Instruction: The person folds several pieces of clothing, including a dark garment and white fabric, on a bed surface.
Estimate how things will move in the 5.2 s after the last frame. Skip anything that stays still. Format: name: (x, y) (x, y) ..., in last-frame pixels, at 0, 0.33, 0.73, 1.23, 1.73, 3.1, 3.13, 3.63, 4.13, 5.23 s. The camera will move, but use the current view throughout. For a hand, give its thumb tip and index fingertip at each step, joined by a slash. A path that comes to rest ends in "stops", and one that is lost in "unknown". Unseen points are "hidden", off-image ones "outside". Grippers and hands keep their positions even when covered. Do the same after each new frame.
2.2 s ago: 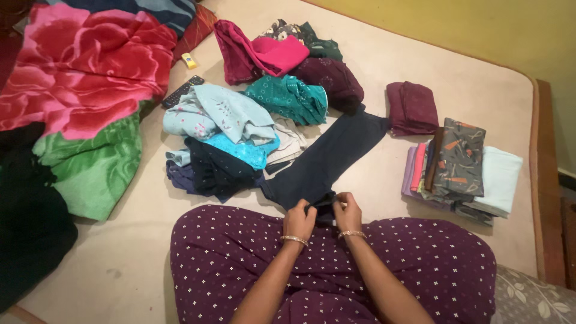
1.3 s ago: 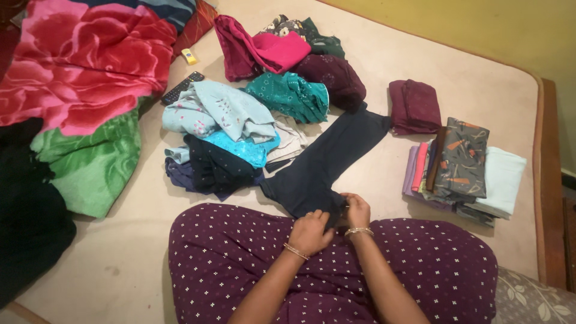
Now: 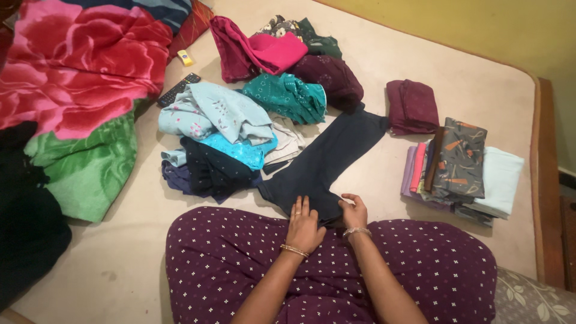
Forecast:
dark navy garment: (323, 163) (324, 162) (326, 156) (325, 156) (324, 150) (327, 148) (326, 147) (323, 150) stops
left hand: (323, 228)/(313, 216) (316, 215)/(307, 210) (300, 188)/(292, 194) (281, 187)/(278, 189) (307, 195)/(312, 191) (301, 190)/(292, 168) (302, 189)/(298, 166) (312, 177)/(310, 159) stops
right hand: (340, 202)/(342, 196) (342, 196)/(336, 193) (333, 203)/(334, 186) (319, 181)/(321, 176) (307, 173)/(313, 172) (315, 169)/(315, 155) (317, 166)/(317, 153) (328, 144)/(334, 127) (336, 127)/(344, 112) (365, 118)/(368, 113)

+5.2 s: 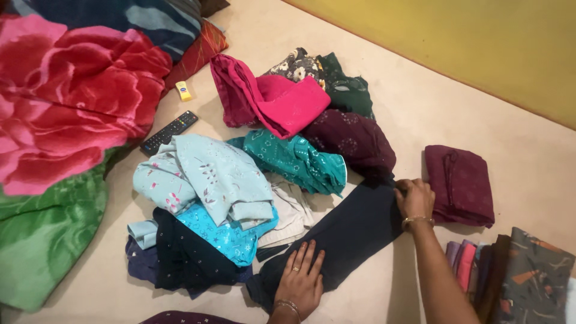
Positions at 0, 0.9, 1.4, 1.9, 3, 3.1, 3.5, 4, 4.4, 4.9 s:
right hand: (396, 190)/(400, 184) (373, 204)/(376, 191) (365, 196)/(385, 179) (348, 198)/(367, 180) (418, 203)/(414, 194) (414, 204)/(416, 195) (421, 194)/(422, 189) (375, 199)/(399, 182) (326, 233)/(344, 205) (321, 230)/(337, 201)

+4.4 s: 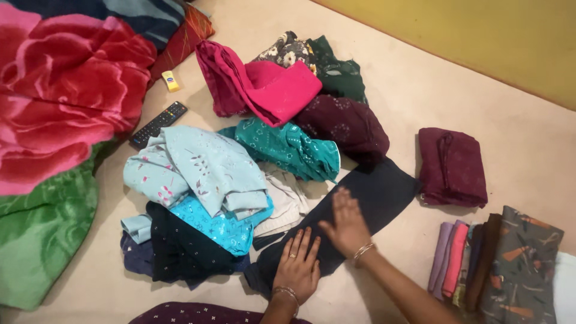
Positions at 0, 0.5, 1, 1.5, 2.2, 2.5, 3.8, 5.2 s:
dark navy garment: (335, 222) (335, 222) (335, 222) (335, 222) (331, 235) (333, 232) (347, 233) (346, 224)
left hand: (317, 263)/(316, 237) (317, 264)/(316, 238) (318, 259)/(309, 230) (307, 261)/(291, 232) (285, 260)/(270, 240) (285, 260)/(275, 244) (287, 245)/(291, 234) (297, 243)/(290, 241)
right hand: (322, 222)/(339, 193) (317, 219)/(332, 189) (314, 229)/(319, 203) (305, 260)/(308, 231) (304, 304)/(313, 272) (294, 309)/(297, 276) (313, 300)/(306, 266) (329, 227)/(332, 220)

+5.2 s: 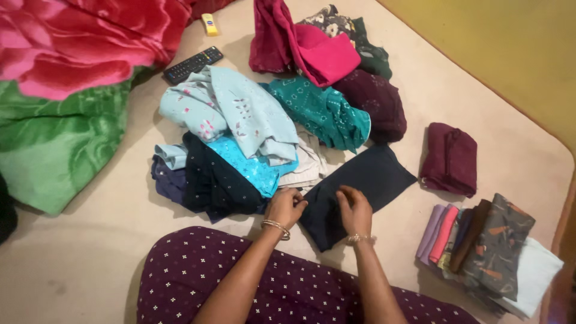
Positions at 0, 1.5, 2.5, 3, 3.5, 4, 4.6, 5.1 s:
left hand: (306, 204)/(300, 201) (321, 220)/(320, 194) (324, 223)/(317, 191) (320, 221)/(316, 194) (312, 232)/(312, 202) (299, 246)/(307, 215) (296, 245)/(305, 214) (292, 237)/(300, 204)
right hand: (339, 192)/(342, 187) (341, 214)/(353, 197) (317, 231)/(326, 209) (305, 239)/(334, 214) (313, 244)/(334, 221) (314, 252)/(329, 226) (314, 258)/(328, 229) (314, 258)/(327, 228)

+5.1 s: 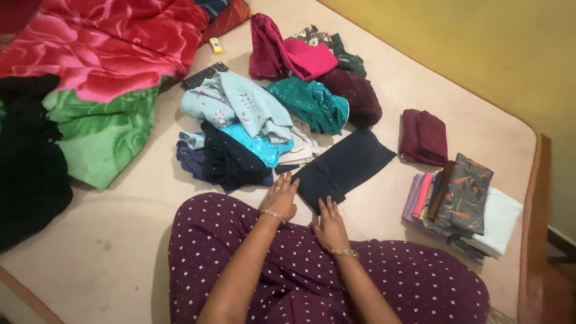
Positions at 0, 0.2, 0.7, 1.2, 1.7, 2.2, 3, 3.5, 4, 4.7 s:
dark navy garment: (343, 168) (343, 168) (343, 168) (343, 168) (343, 168) (343, 171) (339, 180) stops
left hand: (292, 206)/(297, 178) (290, 205)/(295, 178) (298, 210)/(307, 184) (299, 206)/(312, 183) (296, 207)/(304, 180) (295, 206)/(312, 186) (309, 203)/(306, 190) (304, 205)/(308, 193) (312, 194)/(304, 187) (307, 191)/(303, 183)
right hand: (312, 225)/(321, 199) (313, 224)/(322, 199) (313, 225)/(321, 199) (313, 220)/(321, 199) (321, 214)/(320, 193) (320, 215)/(315, 203) (323, 220)/(328, 201) (332, 216)/(334, 214) (339, 203)/(341, 201) (340, 208)/(347, 213)

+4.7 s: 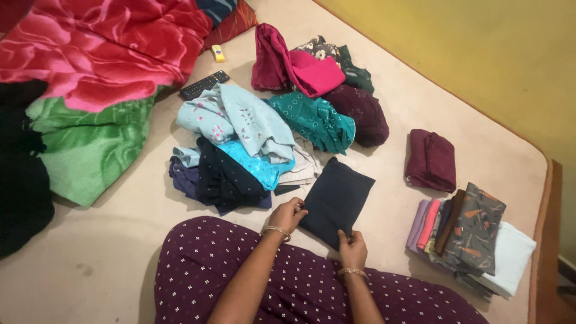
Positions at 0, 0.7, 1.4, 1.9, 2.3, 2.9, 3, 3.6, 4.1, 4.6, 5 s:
dark navy garment: (337, 202) (337, 199) (337, 199) (337, 197) (337, 197) (331, 211) (331, 210) (330, 210) (330, 212) (332, 218) (327, 219)
left hand: (306, 213)/(302, 204) (314, 236)/(325, 213) (309, 236)/(317, 203) (307, 232)/(307, 200) (307, 223)/(315, 209) (316, 214)/(305, 212) (315, 214)/(301, 212) (314, 207)/(303, 189) (323, 226)/(327, 209) (327, 241)/(334, 219) (325, 223)/(325, 219)
right hand: (339, 232)/(346, 237) (318, 237)/(329, 210) (315, 238)/(336, 214) (314, 236)/(339, 215) (331, 239)/(335, 217) (341, 226)/(343, 226) (343, 224)/(346, 223) (340, 216)/(355, 212) (345, 209)/(362, 208) (331, 206)/(332, 195) (336, 223)/(334, 216)

